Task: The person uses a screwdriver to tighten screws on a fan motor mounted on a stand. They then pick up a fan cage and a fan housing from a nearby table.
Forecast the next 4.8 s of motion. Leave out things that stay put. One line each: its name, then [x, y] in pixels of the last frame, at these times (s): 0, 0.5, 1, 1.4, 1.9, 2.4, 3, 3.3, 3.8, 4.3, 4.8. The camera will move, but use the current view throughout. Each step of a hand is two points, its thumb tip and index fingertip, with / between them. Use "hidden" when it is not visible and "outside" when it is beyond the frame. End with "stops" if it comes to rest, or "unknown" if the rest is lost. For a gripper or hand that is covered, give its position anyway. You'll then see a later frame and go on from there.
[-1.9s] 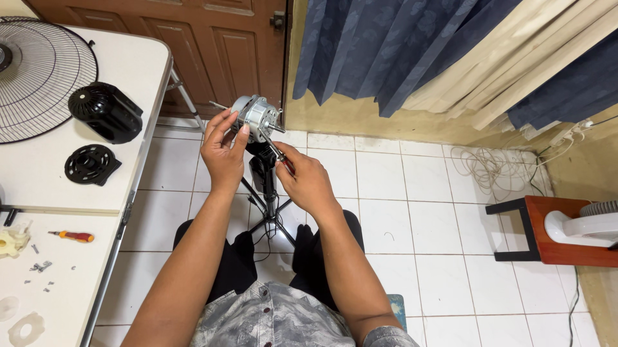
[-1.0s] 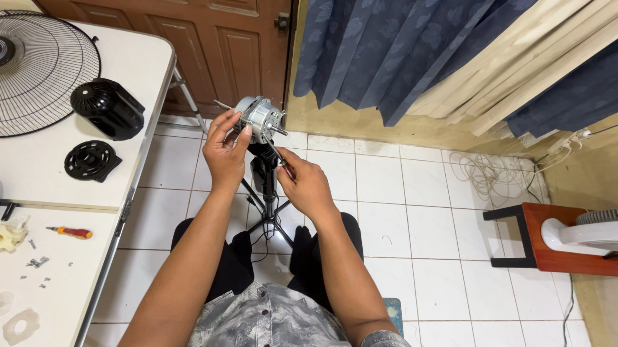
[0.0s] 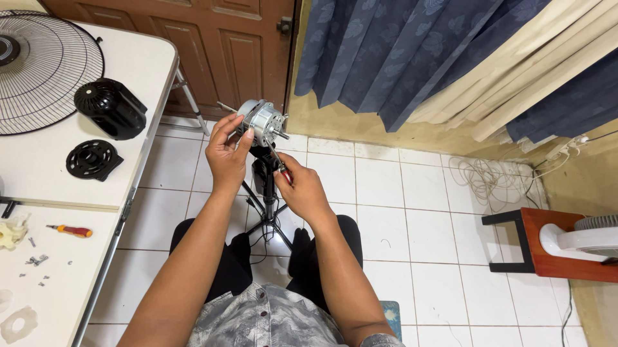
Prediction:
red and white striped screwdriver: [281, 168] [281, 172] [280, 172] [281, 174] [280, 175] [278, 179] [280, 178] [280, 182] [266, 195] [267, 193] [273, 182]
right hand: [277, 174]/[275, 154] [271, 176]/[273, 158] [269, 175]/[272, 158] [270, 177]/[272, 160] [267, 182]/[270, 163] [267, 186]/[268, 171] [269, 186]/[270, 172] [268, 189]/[269, 175] [256, 204]/[257, 192] [254, 199]/[255, 186] [259, 187]/[260, 173]

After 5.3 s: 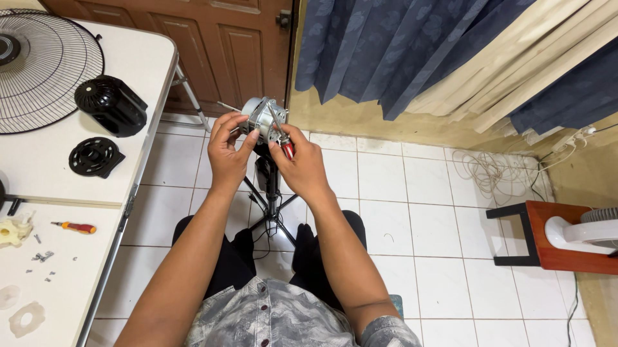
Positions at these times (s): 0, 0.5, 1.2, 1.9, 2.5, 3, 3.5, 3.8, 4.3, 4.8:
red and white striped screwdriver: [284, 140] [292, 145] [290, 146] [290, 136] [285, 130] [280, 133] [303, 140] [292, 149] [292, 152] [289, 153]
left hand: [256, 133]/[249, 119] [259, 131]/[250, 115] [257, 130]/[250, 114] [258, 131]/[249, 113] [275, 134]/[242, 111] stops
right hand: [271, 143]/[277, 128] [293, 155]/[290, 135] [293, 157]/[287, 135] [301, 145]/[301, 136] [297, 143]/[294, 128] [283, 142]/[290, 135] [304, 149]/[309, 140] [294, 159]/[299, 148] stops

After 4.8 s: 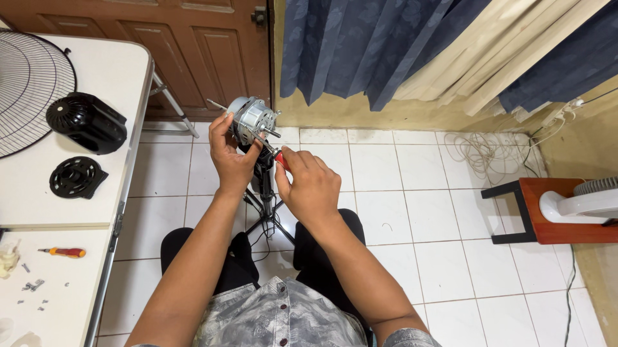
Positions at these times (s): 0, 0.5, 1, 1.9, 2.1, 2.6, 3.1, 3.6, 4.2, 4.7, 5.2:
red and white striped screwdriver: [277, 155] [276, 153] [277, 141] [281, 154] [280, 154] [278, 150] [278, 150] [278, 145] [271, 137] [272, 132] [266, 134]
right hand: [280, 164]/[283, 148] [280, 157]/[280, 154] [278, 147]/[277, 148] [282, 163]/[286, 150] [282, 162]/[285, 150] [282, 162]/[292, 156] [277, 159]/[296, 156] [282, 155]/[295, 151] [278, 152]/[286, 146] stops

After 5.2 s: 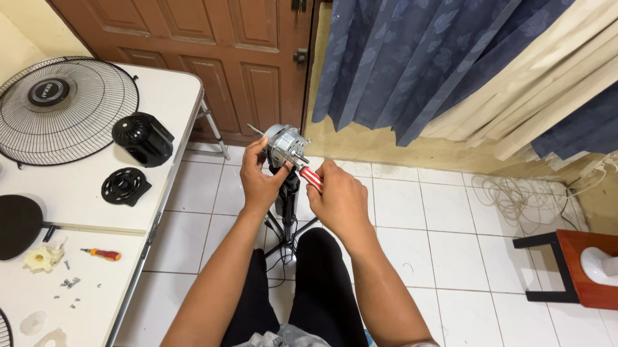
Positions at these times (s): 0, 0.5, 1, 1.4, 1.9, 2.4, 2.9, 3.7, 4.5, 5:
right hand: [312, 186]/[322, 179] [307, 194]/[317, 183] [304, 187]/[315, 182] [315, 183]/[322, 177] [312, 185]/[319, 178] [314, 183]/[322, 176] [312, 187]/[322, 184] [307, 188]/[323, 181] [295, 188]/[315, 177] [292, 185]/[310, 171]

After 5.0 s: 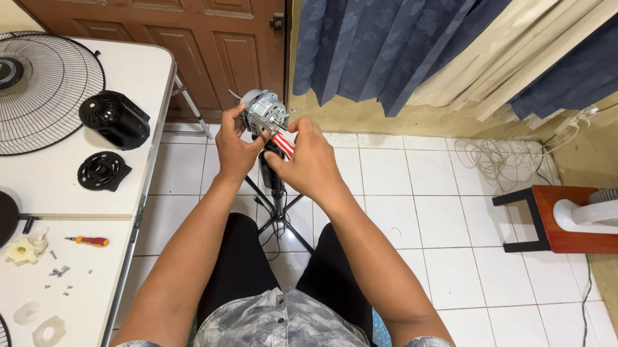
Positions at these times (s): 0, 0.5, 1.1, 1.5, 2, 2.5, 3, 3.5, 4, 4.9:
right hand: [275, 149]/[292, 133] [287, 131]/[299, 138] [289, 140]/[300, 136] [283, 148]/[300, 142] [286, 160]/[294, 143] [281, 142]/[293, 138] [280, 143]/[293, 146] [285, 151]/[294, 140] [280, 146]/[290, 142] [277, 156]/[288, 139]

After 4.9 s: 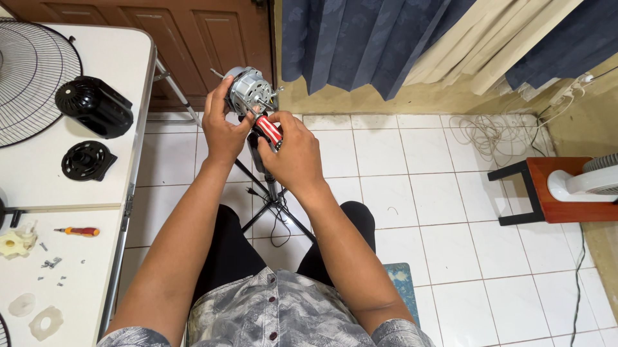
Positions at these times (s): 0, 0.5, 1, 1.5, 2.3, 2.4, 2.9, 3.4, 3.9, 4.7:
right hand: [261, 138]/[271, 120] [263, 140]/[272, 122] [268, 140]/[272, 123] [261, 147]/[269, 130] [265, 139]/[273, 128] [264, 139]/[271, 127] [262, 142]/[269, 127] [261, 141]/[268, 134] [261, 145]/[268, 136] [257, 142]/[264, 128]

